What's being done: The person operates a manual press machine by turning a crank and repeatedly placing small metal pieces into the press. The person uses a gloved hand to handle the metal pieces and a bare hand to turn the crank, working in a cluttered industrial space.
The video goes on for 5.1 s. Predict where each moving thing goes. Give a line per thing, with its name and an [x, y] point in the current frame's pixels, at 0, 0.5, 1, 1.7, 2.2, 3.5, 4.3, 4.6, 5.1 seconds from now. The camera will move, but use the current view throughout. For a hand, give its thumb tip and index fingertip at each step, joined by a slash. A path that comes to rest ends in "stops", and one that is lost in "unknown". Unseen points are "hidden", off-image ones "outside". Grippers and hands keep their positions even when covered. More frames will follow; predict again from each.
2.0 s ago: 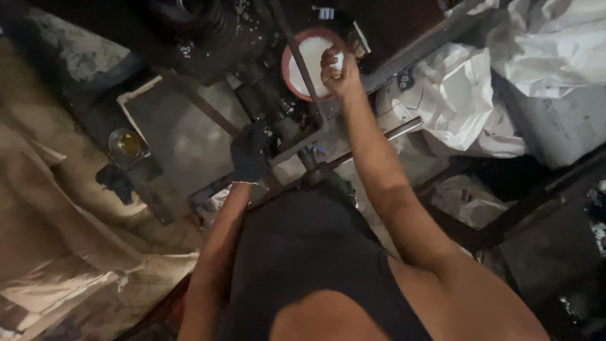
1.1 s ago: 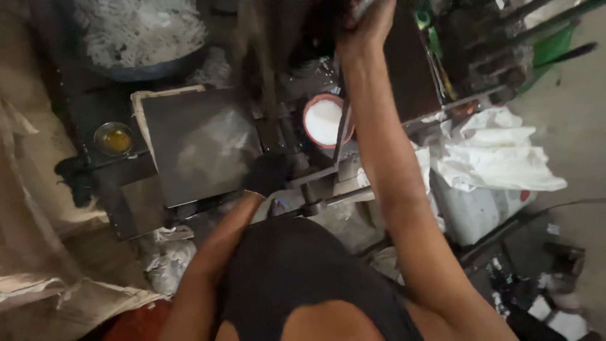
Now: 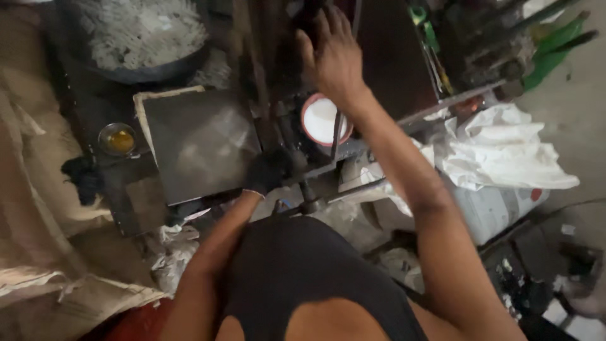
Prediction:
metal T-bar crank handle: [317, 205] [317, 205] [324, 202] [326, 212] [323, 203] [340, 206] stops
flat metal mold half: hidden hidden hidden hidden hidden hidden [203, 151] [203, 154] [220, 167]
left hand: [287, 165]/[285, 162] [287, 154]/[286, 147] [267, 225]/[257, 220] [262, 226]/[255, 227] [261, 196]/[263, 193] [253, 122]/[245, 106] [186, 165]/[174, 160] [177, 187]/[179, 184] [217, 192]/[210, 176]
right hand: [303, 32]/[319, 9] [363, 103]/[364, 99] [414, 159]/[410, 168] [422, 169]/[411, 184] [229, 237]/[230, 238] [297, 105]/[293, 101] [229, 171]/[231, 155] [188, 168]/[214, 130] [212, 181]/[230, 144]

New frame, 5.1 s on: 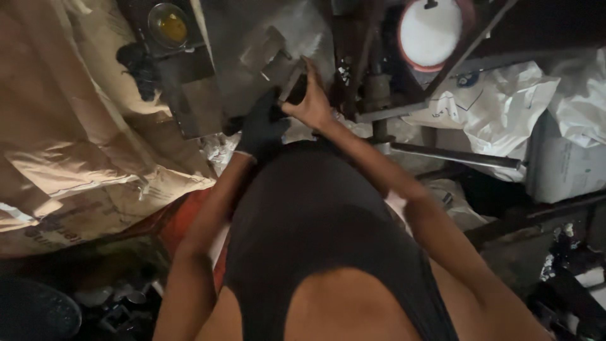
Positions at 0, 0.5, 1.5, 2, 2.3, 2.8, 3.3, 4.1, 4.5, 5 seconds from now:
metal mold block with pins: [262, 50] [262, 50] [280, 77] [298, 77] [309, 44] [316, 74] [282, 67] [271, 67] [260, 58] [250, 64]
small translucent molded plastic piece: hidden hidden hidden [304, 75] hidden hidden hidden [279, 77] [286, 77] hidden
left hand: [287, 114]/[281, 92] [324, 47]/[321, 21] [289, 102]/[271, 42] [278, 54]/[290, 51] [308, 64]/[312, 29] [323, 79]/[318, 42] [282, 91]/[274, 31] [254, 39]/[256, 41] [241, 68]/[237, 54] [262, 101]/[236, 59]
right hand: [282, 100]/[309, 54] [408, 72]/[410, 70] [410, 77]/[411, 75] [409, 71]/[412, 69] [410, 76]/[413, 74] [418, 82]/[421, 77] [367, 105]/[370, 99] [286, 83]/[283, 85] [298, 87]/[294, 89] outside

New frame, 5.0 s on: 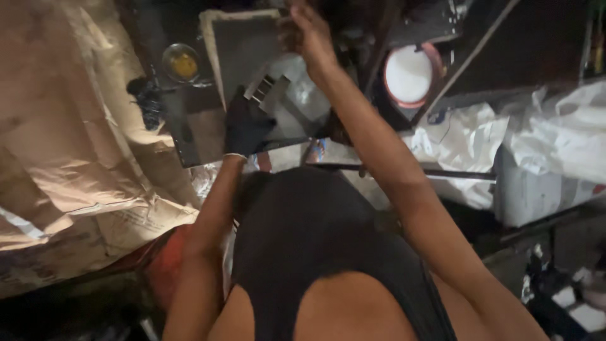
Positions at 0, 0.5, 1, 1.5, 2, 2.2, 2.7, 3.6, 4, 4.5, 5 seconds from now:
metal T-bar crank handle: [388, 170] [388, 170] [388, 170] [388, 170] [388, 170] [388, 170] [388, 170] [388, 170] [388, 170] [379, 161] [388, 165]
metal mold block with pins: [267, 92] [272, 90] [266, 88] [266, 88] [266, 88] [269, 84] [282, 85] hidden hidden hidden hidden
flat metal mold half: hidden hidden [281, 102] [281, 102] [287, 104] [298, 101] [292, 92] hidden hidden hidden hidden
left hand: [273, 124]/[254, 87] [275, 103]/[262, 91] [319, 114]/[308, 101] [338, 61]/[329, 62] [281, 123]/[274, 111] [254, 107]/[248, 92] [290, 103]/[267, 77] [338, 53]/[319, 29] [350, 55]/[335, 40] [272, 91]/[276, 86] [311, 132]/[313, 131]
right hand: [297, 18]/[290, 7] [279, 85]/[269, 78] [357, 115]/[359, 113] [381, 106]/[383, 106] [305, 113]/[318, 84] [292, 102]/[303, 85] [314, 110]/[314, 102] [384, 103]/[386, 102] [384, 104]/[386, 105] [402, 157]/[406, 156] [362, 150]/[351, 150]

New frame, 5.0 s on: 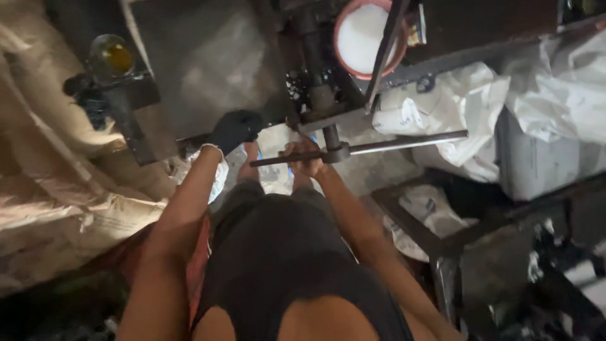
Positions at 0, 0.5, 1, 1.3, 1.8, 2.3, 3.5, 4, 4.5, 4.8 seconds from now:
metal T-bar crank handle: [350, 151] [344, 148] [336, 157] [336, 157] [336, 157] [336, 157] [336, 157] [336, 157] [336, 157] [332, 147]
left hand: [253, 126]/[258, 124] [274, 172]/[267, 169] [270, 147]/[267, 133] [289, 93]/[288, 100] [287, 90]/[296, 89] [286, 87]/[293, 96] [286, 83]/[293, 88] [286, 83]/[292, 87] [280, 83]/[278, 86] [268, 165]/[259, 158]
right hand: [313, 139]/[303, 140] [480, 113]/[458, 110] [454, 106]/[441, 117] [545, 62]/[563, 61] unknown

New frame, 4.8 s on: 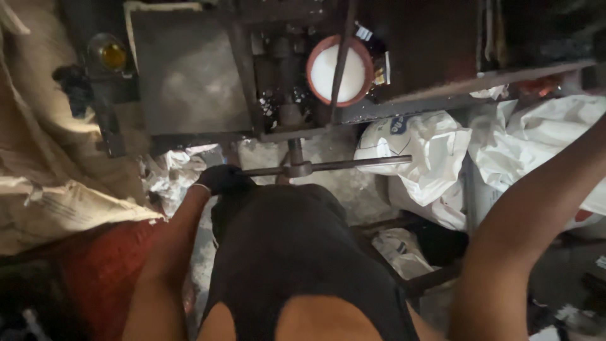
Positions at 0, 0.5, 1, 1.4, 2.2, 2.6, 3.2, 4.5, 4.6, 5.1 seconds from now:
metal T-bar crank handle: [309, 169] [314, 171] [327, 178] [312, 173] [331, 173] stops
metal mold block with pins: hidden hidden hidden hidden hidden hidden [186, 74] [179, 83] stops
flat metal mold half: hidden hidden hidden hidden hidden hidden [202, 84] [229, 91] [231, 78] hidden
left hand: [247, 179]/[242, 173] [245, 184]/[239, 183] [261, 173]/[256, 172] [261, 165]/[265, 159] [265, 84]/[264, 65] [260, 41]/[251, 31] [199, 94]/[173, 70] [231, 88]/[221, 79] [235, 77]/[228, 64] [265, 67]/[260, 57]

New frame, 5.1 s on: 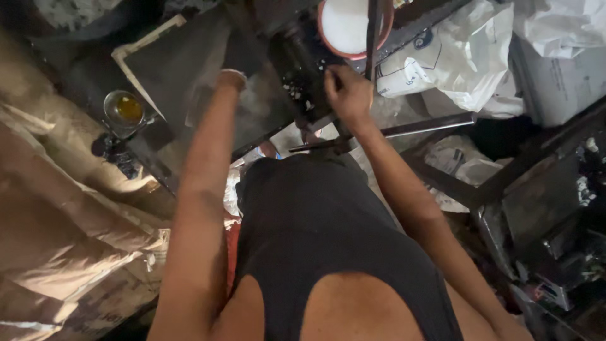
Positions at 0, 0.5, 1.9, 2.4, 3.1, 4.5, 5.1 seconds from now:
metal mold block with pins: [198, 105] [200, 116] [239, 90] [205, 107] [218, 102] [197, 106] [194, 106]
small translucent molded plastic piece: hidden hidden hidden [215, 104] [229, 109] hidden hidden
left hand: [263, 42]/[252, 32] [225, 138]/[177, 91] [246, 107]/[229, 66] [200, 128]/[178, 77] [194, 88]/[193, 86] [218, 129]/[201, 129] [269, 24]/[256, 23]
right hand: [329, 73]/[331, 68] [327, 71]/[328, 68] [325, 70]/[328, 67] [276, 126]/[276, 120] [235, 111]/[236, 113] [210, 121]/[191, 112] [320, 77]/[325, 80]

